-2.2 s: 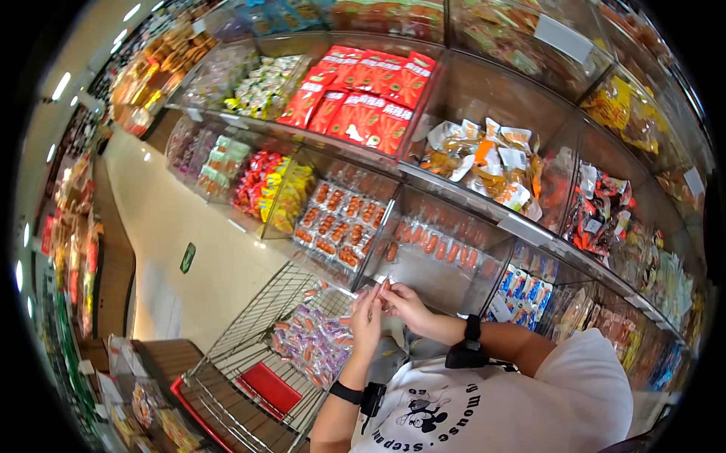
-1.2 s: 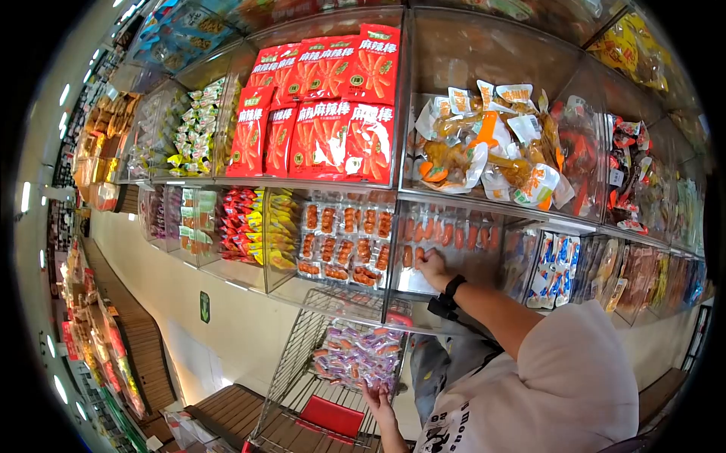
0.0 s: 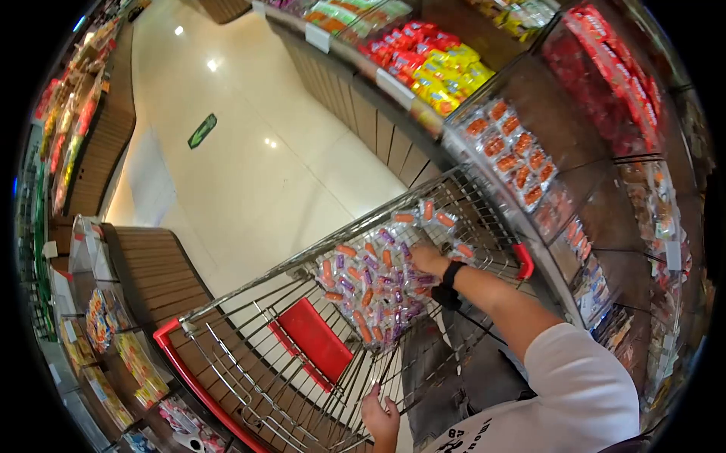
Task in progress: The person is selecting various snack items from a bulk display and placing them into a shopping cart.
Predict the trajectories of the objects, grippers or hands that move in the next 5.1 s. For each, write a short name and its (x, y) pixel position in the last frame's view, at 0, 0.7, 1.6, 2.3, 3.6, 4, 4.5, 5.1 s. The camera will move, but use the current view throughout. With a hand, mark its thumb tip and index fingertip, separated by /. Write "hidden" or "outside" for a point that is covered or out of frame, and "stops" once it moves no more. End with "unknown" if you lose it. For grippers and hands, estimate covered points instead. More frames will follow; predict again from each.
wrapped mini sausage with purple label: hidden (445, 340) hidden (593, 416) (560, 228) (555, 231) hidden hidden
right hand: (415, 259)/(412, 255) (468, 334)/(459, 328) outside (598, 415)/(577, 414) (562, 225)/(560, 228) (557, 228)/(553, 233) (532, 249)/(534, 235) (387, 253)/(393, 238)

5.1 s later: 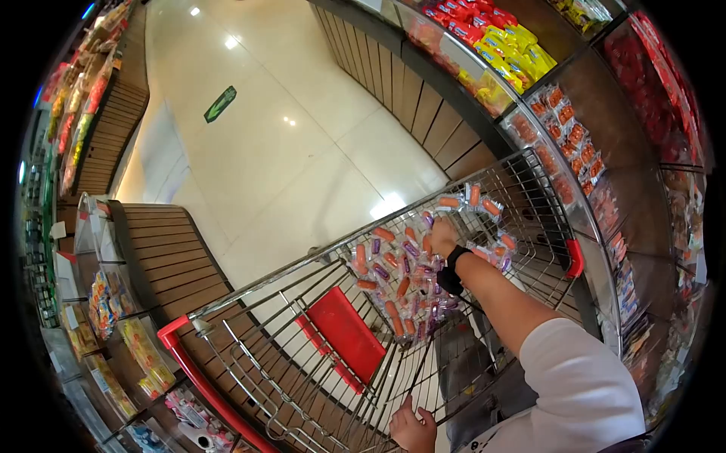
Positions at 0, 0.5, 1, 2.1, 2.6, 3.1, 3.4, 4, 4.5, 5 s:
wrapped mini sausage with purple label: (430, 222) (452, 290) hidden hidden hidden hidden hidden (640, 255) (602, 236) (602, 235)
right hand: (430, 240)/(436, 224) (469, 293)/(462, 281) unknown

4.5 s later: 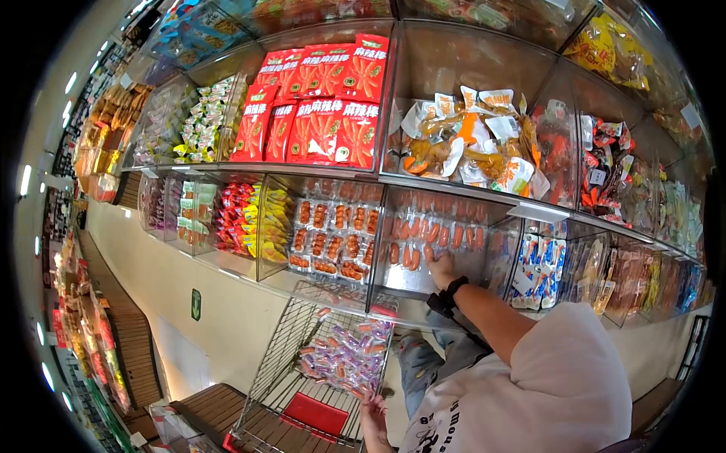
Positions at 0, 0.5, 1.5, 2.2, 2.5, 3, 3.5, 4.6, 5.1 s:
wrapped mini sausage with purple label: hidden hidden (336, 331) (299, 435) outside outside outside (450, 260) (444, 258)
left hand: (364, 402)/(369, 393) (352, 416)/(350, 411) (346, 436)/(339, 432) (285, 446)/(276, 434) outside outside outside (361, 398)/(363, 391) (361, 410)/(364, 403)
right hand: (428, 254)/(438, 257) (428, 258)/(441, 256) (335, 338)/(341, 327) (311, 440)/(301, 428) outside outside outside (445, 261)/(446, 264) (440, 257)/(442, 261)

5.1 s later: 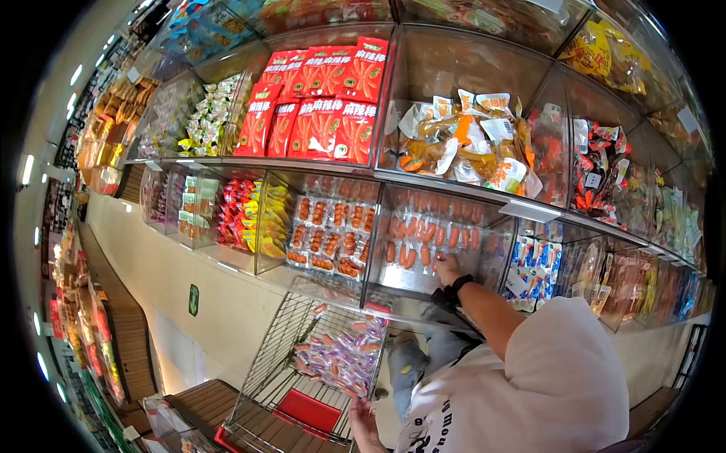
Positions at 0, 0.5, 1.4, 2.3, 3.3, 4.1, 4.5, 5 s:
wrapped mini sausage with purple label: hidden hidden hidden outside outside outside outside (348, 432)
left hand: (352, 405)/(356, 398) (330, 429)/(325, 427) (332, 435)/(327, 431) outside outside/(309, 452) outside outside (311, 428)/(309, 426)
right hand: (435, 258)/(438, 262) (434, 258)/(439, 254) (354, 352)/(352, 345) outside unknown

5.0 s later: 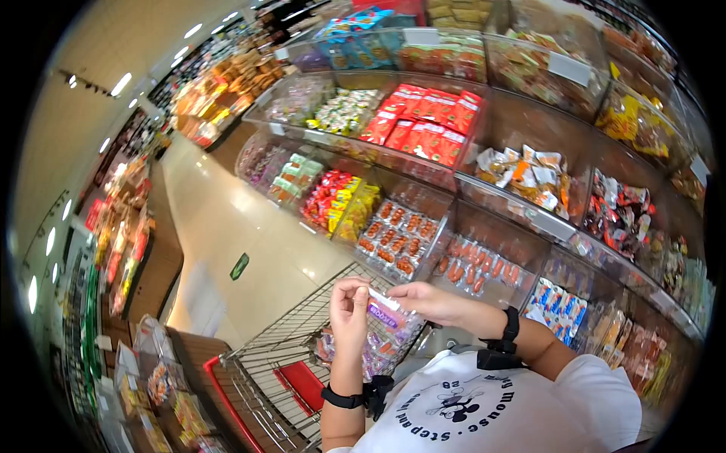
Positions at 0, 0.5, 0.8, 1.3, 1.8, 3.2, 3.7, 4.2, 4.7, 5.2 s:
wrapped mini sausage with purple label: (385, 310) (462, 290) (491, 289) (491, 283) hidden hidden (489, 288) stops
wrapped mini sausage with purple label: hidden hidden hidden hidden hidden (311, 346) (396, 295) (470, 295) (470, 300) (446, 282)
left hand: (364, 286)/(362, 286) (426, 288)/(423, 278) (385, 341)/(380, 333) (360, 371)/(349, 366) (318, 406)/(313, 401) (331, 356)/(324, 342) (378, 292)/(380, 280) (415, 284)/(416, 282) (416, 289)/(416, 286) (433, 285)/(430, 267)
right hand: (391, 301)/(377, 302) (459, 281)/(458, 287) (491, 287)/(495, 290) (491, 282)/(495, 284) (445, 271)/(448, 261) (314, 344)/(312, 339) (416, 283)/(416, 278) (485, 270)/(483, 267) (485, 277)/(485, 273) (455, 318)/(456, 304)

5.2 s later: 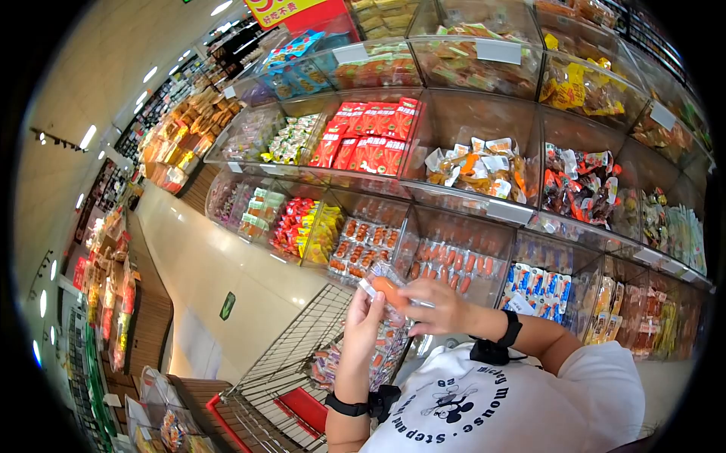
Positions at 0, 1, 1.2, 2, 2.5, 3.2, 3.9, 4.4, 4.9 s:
wrapped mini sausage with purple label: (387, 291) (475, 278) (464, 282) (326, 326) hidden hidden hidden hidden hidden
wrapped mini sausage with purple label: hidden hidden hidden hidden hidden hidden (339, 356) (278, 397) outside
left hand: (382, 295)/(379, 279) (357, 382)/(355, 377) (343, 391)/(340, 383) (331, 398)/(330, 391) (317, 431)/(311, 424) (313, 442)/(312, 441) (313, 440)/(313, 437) (288, 433)/(288, 428) outside
right hand: (409, 323)/(405, 310) (472, 280)/(478, 281) (455, 266)/(463, 262) (229, 438)/(215, 435) (232, 401)/(225, 394) (332, 353)/(338, 350) (337, 352)/(344, 355) (280, 391)/(280, 390) outside

